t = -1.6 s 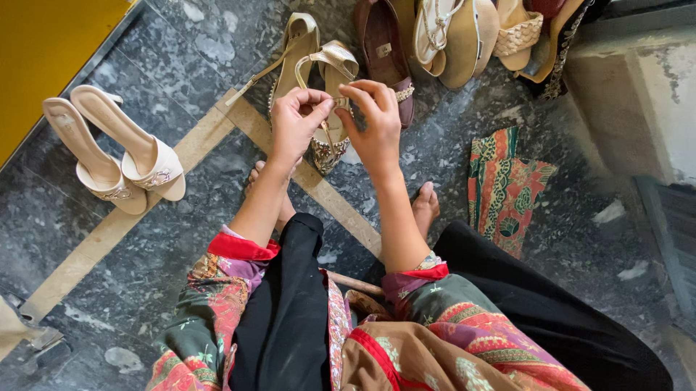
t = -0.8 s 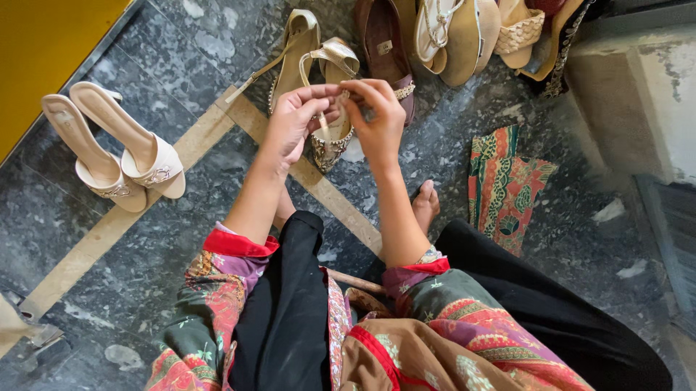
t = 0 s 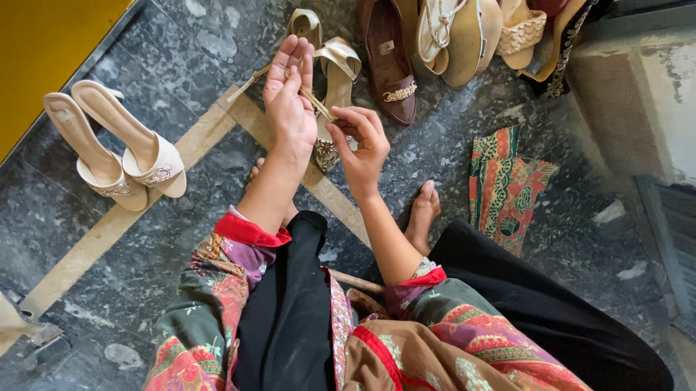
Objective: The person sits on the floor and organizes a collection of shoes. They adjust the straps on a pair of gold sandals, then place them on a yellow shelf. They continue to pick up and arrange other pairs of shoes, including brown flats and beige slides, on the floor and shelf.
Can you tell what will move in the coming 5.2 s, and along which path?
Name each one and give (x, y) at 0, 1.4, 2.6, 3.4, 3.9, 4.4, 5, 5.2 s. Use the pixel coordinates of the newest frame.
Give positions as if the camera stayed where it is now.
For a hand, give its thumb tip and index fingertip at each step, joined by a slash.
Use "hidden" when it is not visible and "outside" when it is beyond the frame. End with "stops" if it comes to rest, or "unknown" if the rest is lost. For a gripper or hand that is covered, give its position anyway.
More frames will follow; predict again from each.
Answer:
left hand: (295, 66)/(293, 40) (338, 107)/(353, 74) (334, 93)/(334, 93) (331, 91)/(329, 91) (334, 94)/(326, 89) (329, 93)/(323, 91) (339, 99)/(333, 83) (335, 108)/(347, 85)
right hand: (328, 126)/(336, 110) (342, 107)/(351, 96) (342, 105)/(345, 94) (342, 104)/(344, 99) (343, 103)/(352, 90) (342, 108)/(349, 85) (343, 104)/(345, 89) (348, 105)/(348, 95)

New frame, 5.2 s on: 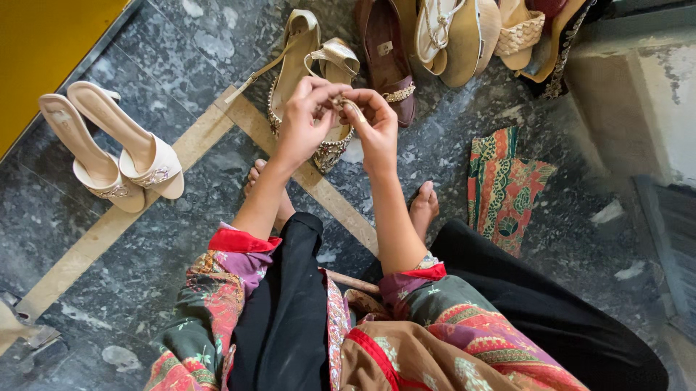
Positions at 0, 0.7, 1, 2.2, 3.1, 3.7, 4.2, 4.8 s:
left hand: (333, 110)/(345, 87) (335, 99)/(339, 104) (337, 104)/(338, 105) (336, 115)/(341, 94) (334, 99)/(343, 87) (339, 97)/(340, 90) stops
right hand: (346, 106)/(347, 97) (355, 107)/(352, 99) (353, 107)/(347, 95) (355, 110)/(352, 103) (363, 85)/(367, 71) (359, 84)/(355, 81) stops

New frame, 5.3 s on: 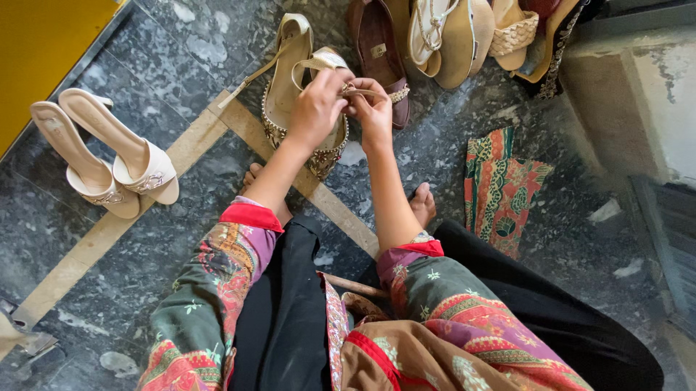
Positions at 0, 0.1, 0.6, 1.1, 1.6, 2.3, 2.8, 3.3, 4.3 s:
gold beaded ankle-strap sandal: (328, 114) (328, 113) (326, 114) (327, 114) (327, 115) (327, 116) (327, 117) (326, 115) (332, 90)
left hand: (345, 99)/(348, 77) (347, 103)/(351, 82) (336, 81)/(335, 73) (331, 82)/(330, 76) (332, 83)/(332, 79) (341, 93)/(343, 78) (339, 89)/(340, 85) (289, 105)/(290, 90) (300, 148)/(294, 140)
right hand: (353, 88)/(352, 84) (353, 91)/(350, 86) (354, 84)/(352, 80) (348, 81)/(348, 81) (345, 81)/(343, 81) (354, 90)/(350, 85) (353, 83)/(353, 81) (350, 107)/(361, 92) (317, 140)/(327, 129)

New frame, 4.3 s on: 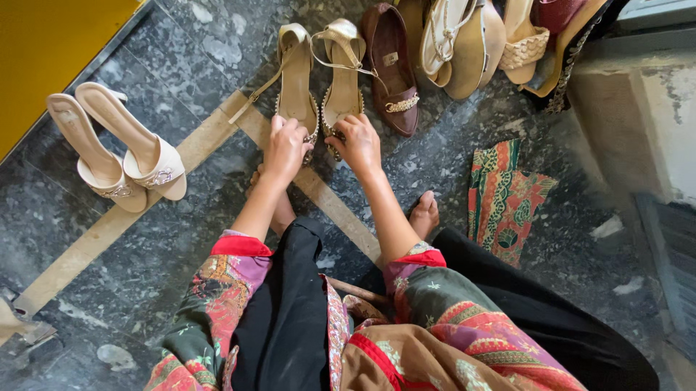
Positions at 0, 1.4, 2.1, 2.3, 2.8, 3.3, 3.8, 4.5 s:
gold beaded ankle-strap sandal: (295, 93) (302, 108) stops
left hand: (310, 148)/(304, 140) (277, 67)/(277, 66) (272, 70)/(257, 53) (271, 71)/(268, 59) (277, 76)/(281, 78) (274, 70)/(278, 77) (274, 77)/(274, 69) (281, 81)/(276, 70)
right hand: (327, 141)/(338, 131) (295, 80)/(298, 80) (299, 75)/(303, 62) (317, 53)/(319, 45) (324, 39)/(324, 34) (293, 88)/(293, 77) (295, 80)/(295, 76) (288, 81)/(291, 72)

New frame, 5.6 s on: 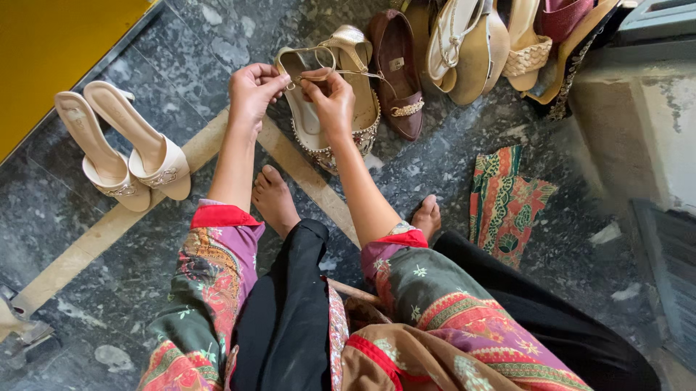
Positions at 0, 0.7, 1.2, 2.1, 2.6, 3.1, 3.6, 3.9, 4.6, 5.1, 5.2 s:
right hand: (305, 81)/(305, 76) (302, 83)/(300, 80) (302, 87)/(301, 82) (303, 80)/(313, 86) (303, 84)/(307, 90) (314, 86)/(317, 88) (309, 85)/(308, 90) (300, 78)/(297, 79) (300, 80)/(299, 78) (309, 83)/(308, 86) (307, 85)/(307, 87)

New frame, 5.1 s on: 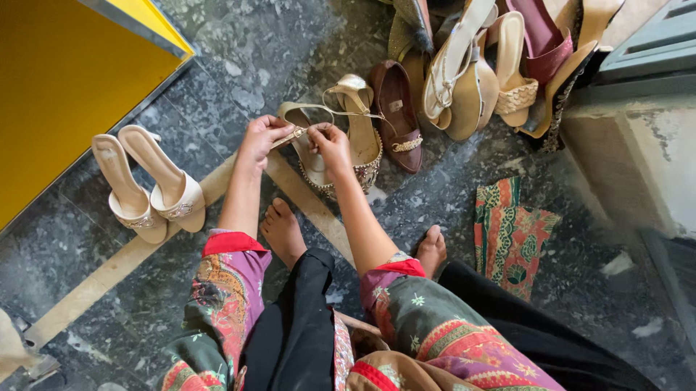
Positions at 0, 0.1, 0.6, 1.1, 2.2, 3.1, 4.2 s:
gold beaded ankle-strap sandal: (360, 136) (360, 136) (360, 136) (357, 134) (345, 132) (340, 125) (321, 122)
gold beaded ankle-strap sandal: (309, 153) (309, 152) (311, 154) (307, 153) (300, 135) (292, 131) (275, 126)
left hand: (290, 128)/(286, 126) (290, 128)/(285, 124) (262, 129)/(253, 123) (332, 186)/(329, 176) (320, 170)/(321, 168) (321, 174)/(319, 159) (301, 175)/(301, 154)
right hand: (311, 129)/(310, 131) (310, 130)/(309, 132) (339, 150)/(347, 141) (350, 172)/(349, 160) (344, 172)/(335, 153) (338, 170)/(335, 165) (323, 172)/(313, 157)

